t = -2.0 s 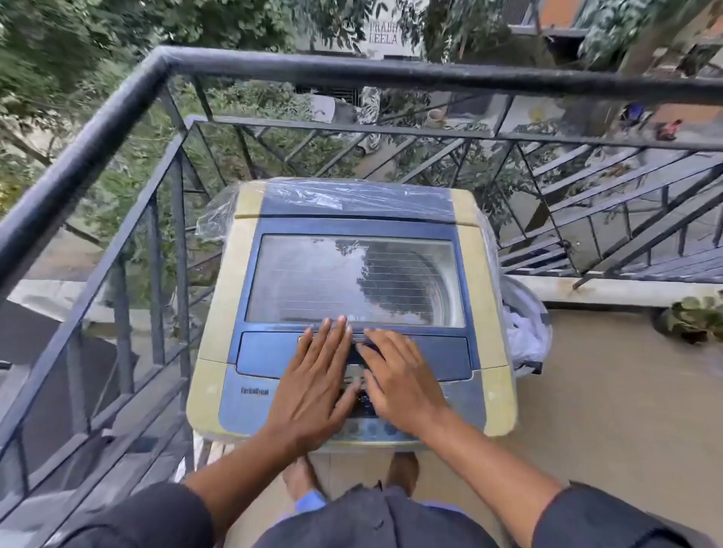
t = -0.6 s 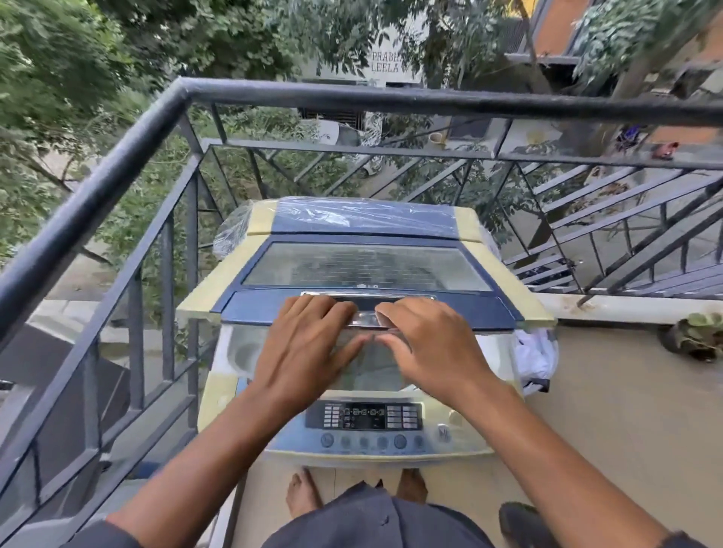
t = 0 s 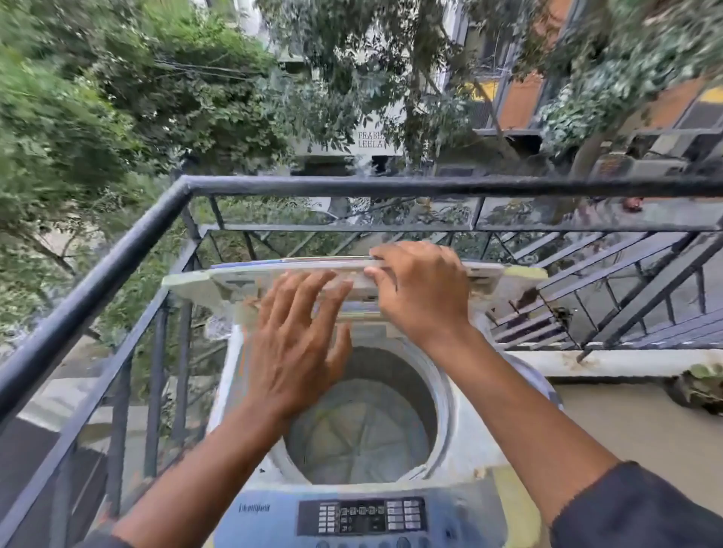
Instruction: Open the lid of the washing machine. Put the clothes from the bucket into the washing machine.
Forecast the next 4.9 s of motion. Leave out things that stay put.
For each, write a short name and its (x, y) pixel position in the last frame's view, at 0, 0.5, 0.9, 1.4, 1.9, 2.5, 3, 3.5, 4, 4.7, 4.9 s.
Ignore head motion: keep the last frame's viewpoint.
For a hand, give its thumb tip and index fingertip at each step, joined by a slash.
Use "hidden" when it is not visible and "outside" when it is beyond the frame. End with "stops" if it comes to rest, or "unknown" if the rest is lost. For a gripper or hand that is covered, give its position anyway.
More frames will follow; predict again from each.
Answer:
washing machine lid: (356, 288) (357, 262) (356, 257) stops
white garment: (528, 411) (528, 411) (528, 411) (528, 411) (528, 411) (528, 411) (528, 411) (528, 411) (528, 411) (539, 363) (559, 351)
left hand: (341, 320)/(339, 280) (351, 295)/(336, 230) (353, 269)/(338, 206) (350, 270)/(338, 204) (355, 265)/(335, 204) (386, 299)/(379, 265) (494, 335)/(490, 323) (547, 359)/(541, 350) (533, 381)/(525, 375) (547, 384)/(511, 345) (567, 351)/(541, 338)
right hand: (372, 269)/(376, 255) (382, 261)/(388, 221) (379, 253)/(392, 199) (378, 247)/(393, 198) (382, 249)/(395, 198) (418, 291)/(442, 256) (545, 349)/(546, 340) (546, 386)/(543, 379) (528, 427)/(518, 418) (577, 346)/(575, 346) (613, 326)/(602, 321)

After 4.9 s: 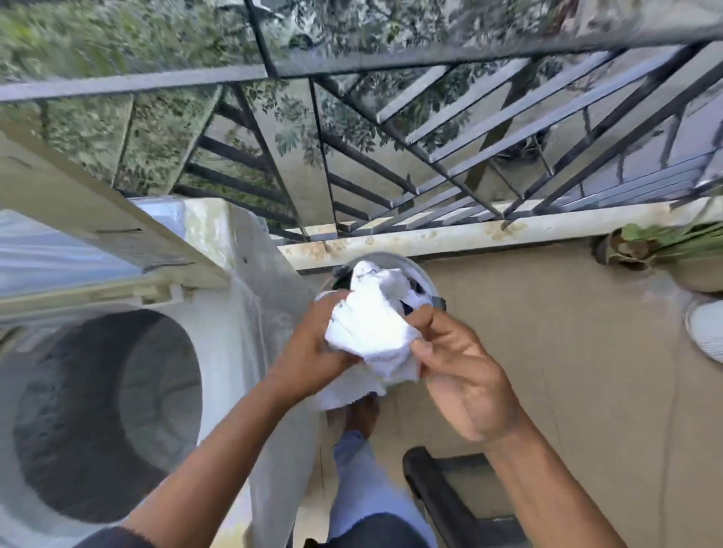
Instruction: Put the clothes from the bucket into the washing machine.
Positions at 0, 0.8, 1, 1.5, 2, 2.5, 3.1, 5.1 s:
white garment: (367, 330) (313, 335) (223, 373) outside (77, 486) stops
olive green garment: (380, 290) (380, 290) (380, 290) (380, 290) (380, 290) (380, 290) (380, 290) (364, 233)
left hand: (378, 332)/(355, 299) (269, 325)/(298, 315) (63, 375)/(116, 416) outside outside (178, 394)/(202, 384) (365, 340)/(376, 330) outside
right hand: (409, 339)/(392, 329) (374, 308)/(350, 293) (297, 311)/(281, 306) outside (48, 439)/(48, 442) (333, 345)/(320, 338) (376, 329)/(378, 319) unknown

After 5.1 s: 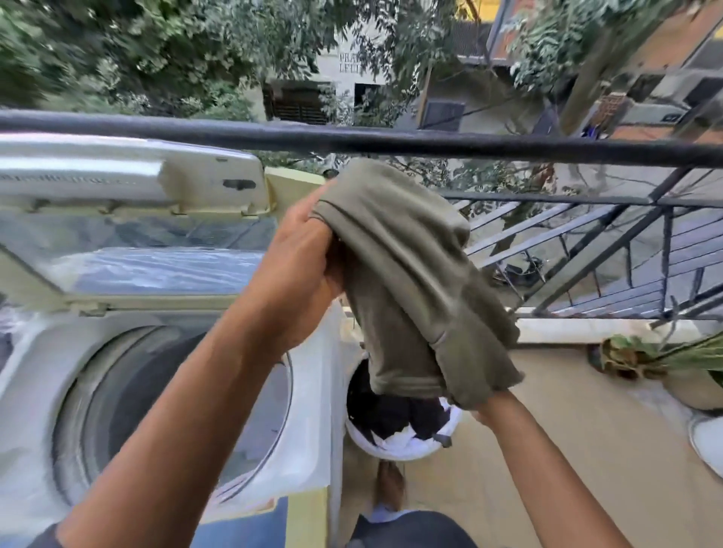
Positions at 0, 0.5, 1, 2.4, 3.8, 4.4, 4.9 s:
olive green garment: (418, 288) (229, 353) (214, 425) hidden (202, 454) stops
black shorts: (390, 409) (390, 409) (390, 409) (390, 409) (500, 314) (437, 285) (395, 265)
left hand: (352, 210)/(376, 193) (15, 404)/(19, 365) (71, 466)/(92, 442) (399, 383)/(398, 378) (415, 359)/(413, 356) (386, 206)/(437, 205) (321, 204)/(386, 207)

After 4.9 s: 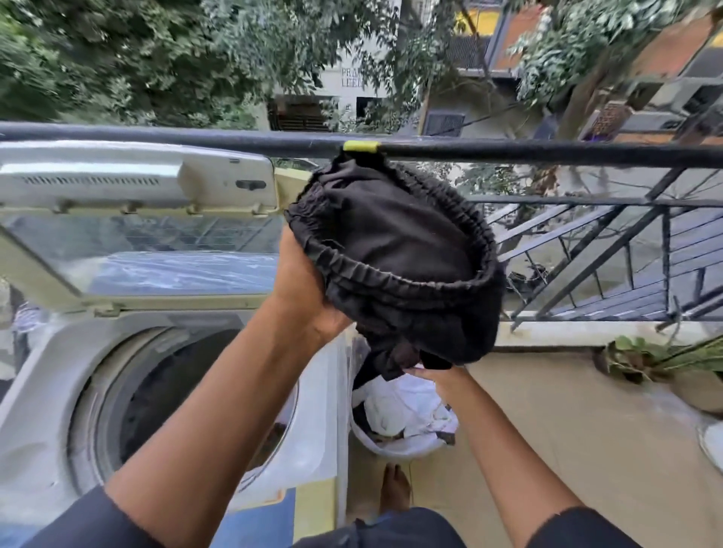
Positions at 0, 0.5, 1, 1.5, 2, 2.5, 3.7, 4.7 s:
black shorts: (398, 260) (407, 314) (313, 277) (193, 380) (223, 406) (239, 435) stops
white garment: (404, 407) (404, 407) (404, 407) (404, 407) (404, 407) (404, 407) (401, 385) (433, 351)
left hand: (327, 199)/(387, 198) (357, 348)/(355, 329) (254, 354)/(278, 353) (78, 424)/(81, 402) (145, 429)/(151, 412) (199, 428)/(210, 412) (406, 397)/(405, 392) (409, 385)/(401, 368)
right hand: (414, 362)/(414, 345) (440, 255)/(433, 250) (335, 234)/(269, 240) (254, 355)/(223, 329) (252, 394)/(239, 380) (272, 379)/(266, 372) (426, 377)/(427, 357) (469, 289)/(461, 287)

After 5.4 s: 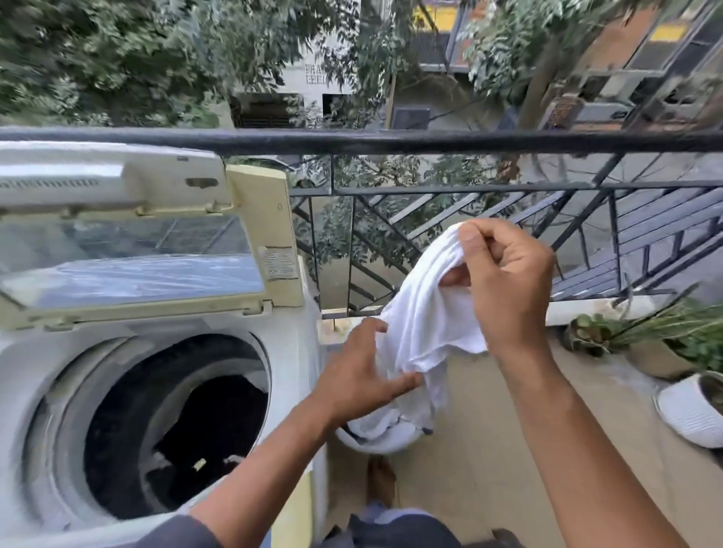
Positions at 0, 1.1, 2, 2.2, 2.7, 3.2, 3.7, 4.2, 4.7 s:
white garment: (424, 322) (336, 278) (188, 301) (153, 307) (168, 386) (198, 460) (211, 459) stops
white cloth: hidden (384, 403) (384, 403) (384, 403) (384, 403) (384, 403) (384, 403) (384, 403) (381, 384)
left hand: (421, 371)/(393, 329) (265, 142)/(296, 152) unknown
right hand: (469, 227)/(454, 233) (397, 375)/(386, 377) unknown

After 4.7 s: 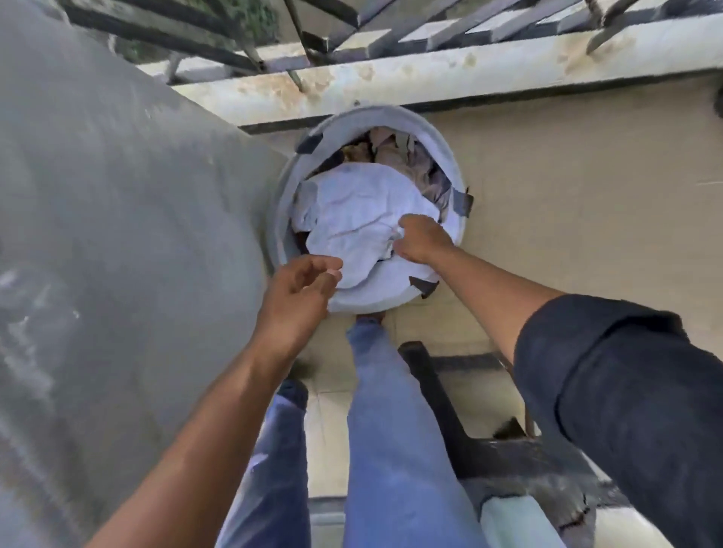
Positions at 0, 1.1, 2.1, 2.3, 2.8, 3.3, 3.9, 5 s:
white cloth: (359, 220) (181, 507) hidden hidden hidden outside outside hidden
left hand: (334, 271)/(342, 266) (275, 482)/(272, 429) unknown

